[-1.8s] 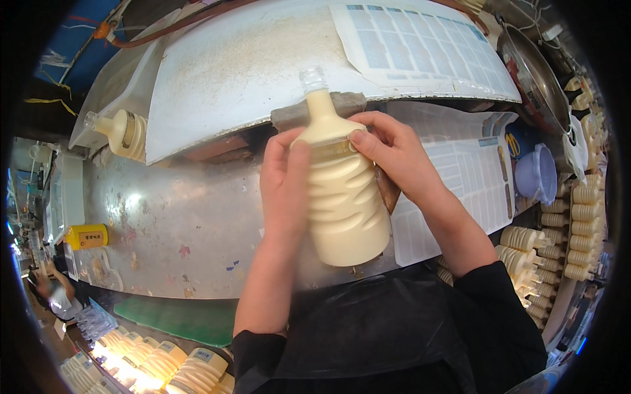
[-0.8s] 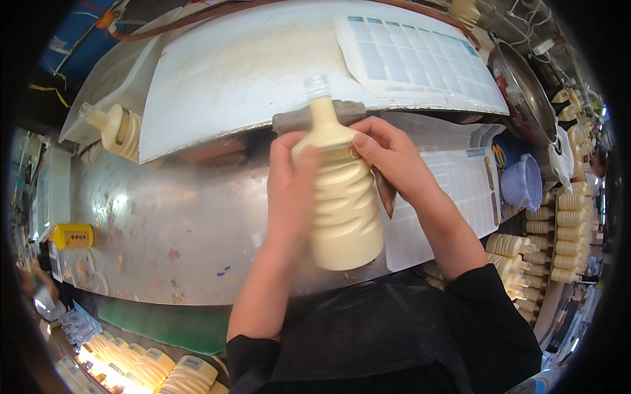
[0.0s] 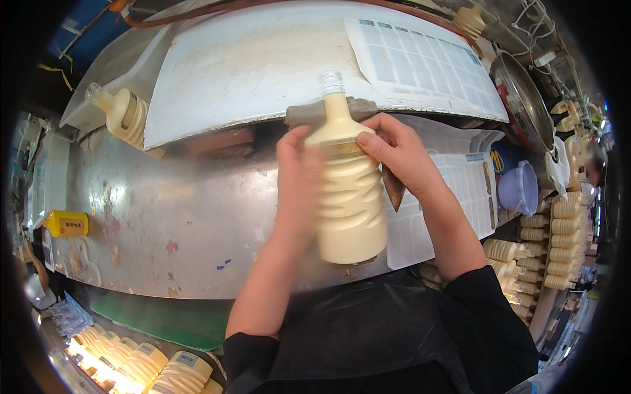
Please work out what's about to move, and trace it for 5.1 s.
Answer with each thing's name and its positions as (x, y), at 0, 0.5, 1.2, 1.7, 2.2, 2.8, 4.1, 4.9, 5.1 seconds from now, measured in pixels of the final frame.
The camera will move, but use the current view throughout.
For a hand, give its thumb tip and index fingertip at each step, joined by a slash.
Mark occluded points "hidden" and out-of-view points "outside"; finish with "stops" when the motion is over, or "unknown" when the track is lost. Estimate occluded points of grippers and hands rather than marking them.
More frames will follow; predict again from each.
cream ribbed bottle with gold band: (346, 191) (348, 190) (347, 189) (348, 190) (350, 177) (349, 189) (335, 189) (332, 184) (339, 190)
flat brown scraper: (393, 187) (396, 184) (394, 185) (348, 174) (315, 167) (378, 132) (370, 181) (392, 131) (368, 98)
left hand: (305, 142)/(314, 132) (321, 144)/(316, 135) (312, 139)/(311, 132) (306, 142)/(313, 135) (285, 147)/(306, 137) (317, 140)/(315, 131) (305, 128)/(305, 131) (289, 133)/(301, 129) (297, 140)/(303, 130)
right hand: (361, 132)/(360, 136) (364, 131)/(360, 136) (376, 125)/(364, 128) (370, 184)/(361, 175) (329, 209)/(306, 188) (385, 120)/(379, 115) (343, 136)/(345, 136) (398, 107)/(384, 112) (379, 104)/(381, 80)

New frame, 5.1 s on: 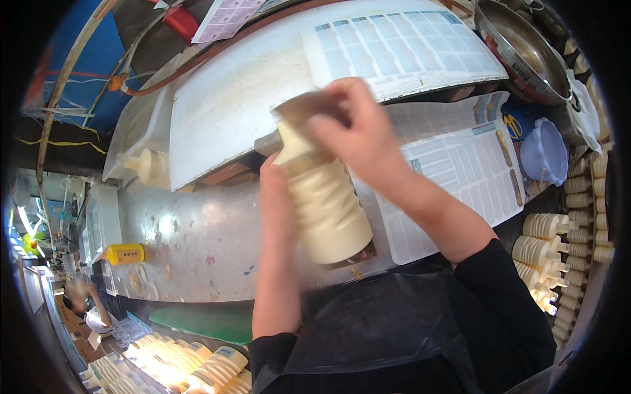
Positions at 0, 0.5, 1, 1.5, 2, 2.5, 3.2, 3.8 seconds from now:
flat brown scraper: (311, 114) (330, 113) (325, 121) (287, 128) (312, 124) (331, 117) (274, 127) (317, 121)
left hand: (271, 165)/(284, 151) (275, 172)/(289, 159) (276, 172)/(302, 162) (265, 170)/(308, 155) (287, 162)/(304, 155) (273, 174)/(299, 164) (332, 174)/(297, 149) (297, 155)/(296, 152)
right hand: (319, 117)/(321, 90) (337, 123)/(339, 91) (329, 125)/(330, 91) (295, 137)/(285, 102) (316, 128)/(308, 96) (335, 124)/(333, 90) (282, 130)/(277, 109) (326, 123)/(318, 92)

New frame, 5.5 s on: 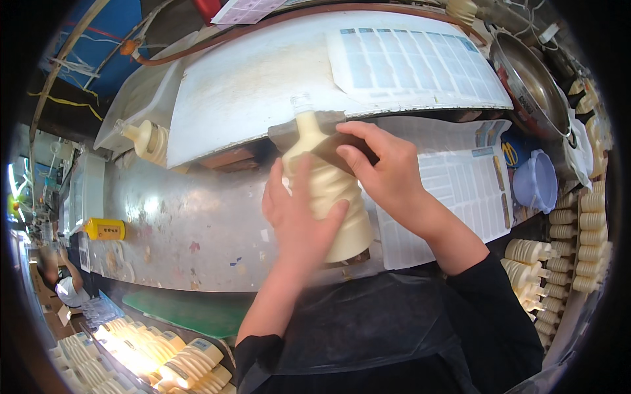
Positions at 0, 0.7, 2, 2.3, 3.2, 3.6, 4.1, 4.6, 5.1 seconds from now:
cream ribbed bottle with gold band: (328, 194) (325, 192) (318, 194) (320, 190) (317, 188) (319, 189) (326, 183) stops
flat brown scraper: (342, 150) (352, 175) (417, 189) (455, 179) (444, 243) (446, 262) (447, 287) (413, 296) (389, 271)
small decal strip with gold emblem: hidden hidden hidden hidden (447, 180) (446, 207) (447, 240) (376, 244) (336, 234)
left hand: (344, 201)/(294, 158) (337, 204)/(280, 159) (317, 215)/(276, 173) (316, 219)/(275, 176) (310, 209)/(275, 172) (316, 203)/(276, 171) (376, 249)/(377, 229) (368, 250)/(368, 248) (313, 249)/(311, 250)
right hand: (345, 146)/(342, 125) (353, 180)/(355, 168) (410, 149)/(409, 163) (464, 150)/(466, 146) (457, 215)/(465, 190) (446, 252)/(447, 223) (448, 251)/(446, 243) (396, 257)/(382, 227) (359, 232)/(360, 233)

